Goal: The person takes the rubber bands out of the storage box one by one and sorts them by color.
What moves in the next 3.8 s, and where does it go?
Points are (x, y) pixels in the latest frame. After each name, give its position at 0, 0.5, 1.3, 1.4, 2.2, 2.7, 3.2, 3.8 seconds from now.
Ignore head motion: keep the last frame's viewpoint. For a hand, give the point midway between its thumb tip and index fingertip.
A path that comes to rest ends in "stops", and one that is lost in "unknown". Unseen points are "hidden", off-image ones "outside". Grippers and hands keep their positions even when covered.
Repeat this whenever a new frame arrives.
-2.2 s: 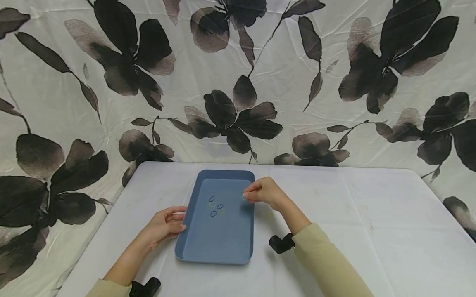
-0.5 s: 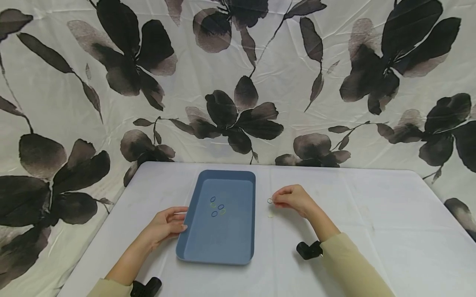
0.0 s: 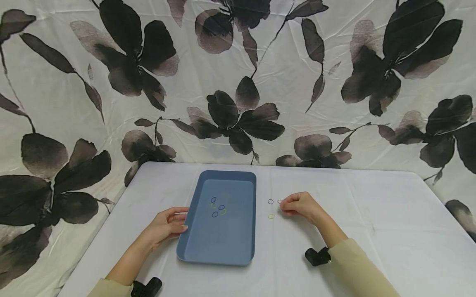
right hand: (273, 205) (274, 212) (275, 213) (275, 212) (256, 198) (243, 195) (229, 199) (221, 208)

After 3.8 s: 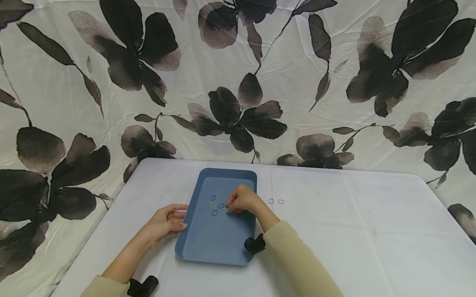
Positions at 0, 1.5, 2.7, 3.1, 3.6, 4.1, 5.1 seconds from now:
yellow rubber band: (224, 210) (225, 211) (225, 208) (228, 205) (235, 201) (244, 199) (266, 200)
right hand: (221, 207) (220, 208) (220, 204) (224, 202) (229, 199) (239, 196) (261, 197)

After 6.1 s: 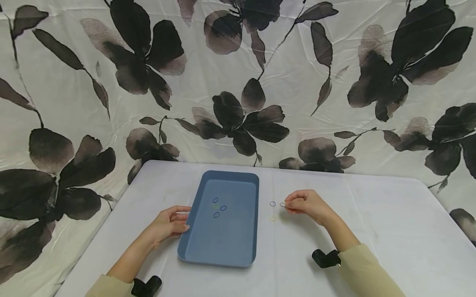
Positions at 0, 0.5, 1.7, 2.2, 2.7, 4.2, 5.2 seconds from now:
yellow rubber band: (284, 205) (291, 219) stops
right hand: (277, 203) (284, 215) (287, 213) (283, 204) (271, 194) (226, 201) (218, 208)

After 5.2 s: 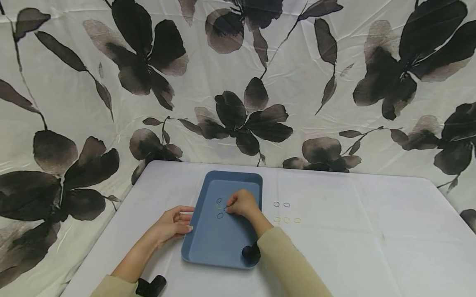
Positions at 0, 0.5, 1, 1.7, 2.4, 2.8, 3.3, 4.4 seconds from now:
blue rubber band: (226, 210) (226, 211) (229, 207) (232, 200) (250, 194) (263, 194) (283, 199) (296, 206)
right hand: (221, 208) (221, 210) (223, 203) (226, 196) (243, 190) (256, 190) (276, 196) (287, 203)

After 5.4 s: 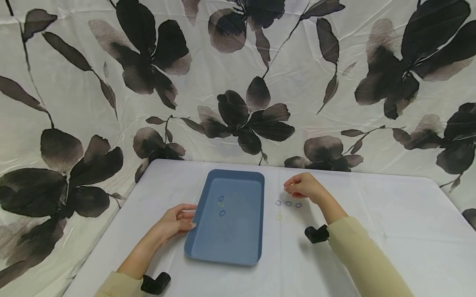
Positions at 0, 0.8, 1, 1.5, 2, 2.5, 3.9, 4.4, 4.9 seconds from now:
blue rubber band: (222, 213) (222, 213) (222, 213) (222, 213) (222, 214) (224, 212) (245, 189) (257, 190) (265, 190)
right hand: (277, 187) (231, 198) (225, 202) (216, 210) (218, 214) (220, 211) (239, 188) (250, 187) (258, 188)

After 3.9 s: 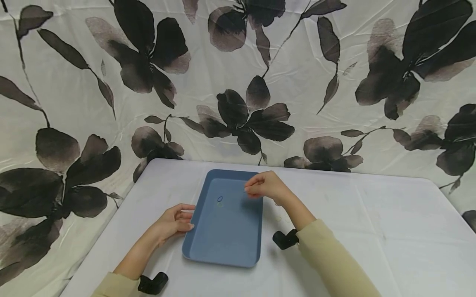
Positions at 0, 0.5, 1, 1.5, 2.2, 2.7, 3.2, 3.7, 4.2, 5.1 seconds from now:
blue rubber band: (245, 190) (256, 190) (264, 191) (275, 192) (288, 198) (301, 202) (306, 206) stops
right hand: (238, 188) (250, 187) (257, 188) (268, 189) (281, 196) (293, 199) (298, 204) (298, 203) (297, 194) (261, 179)

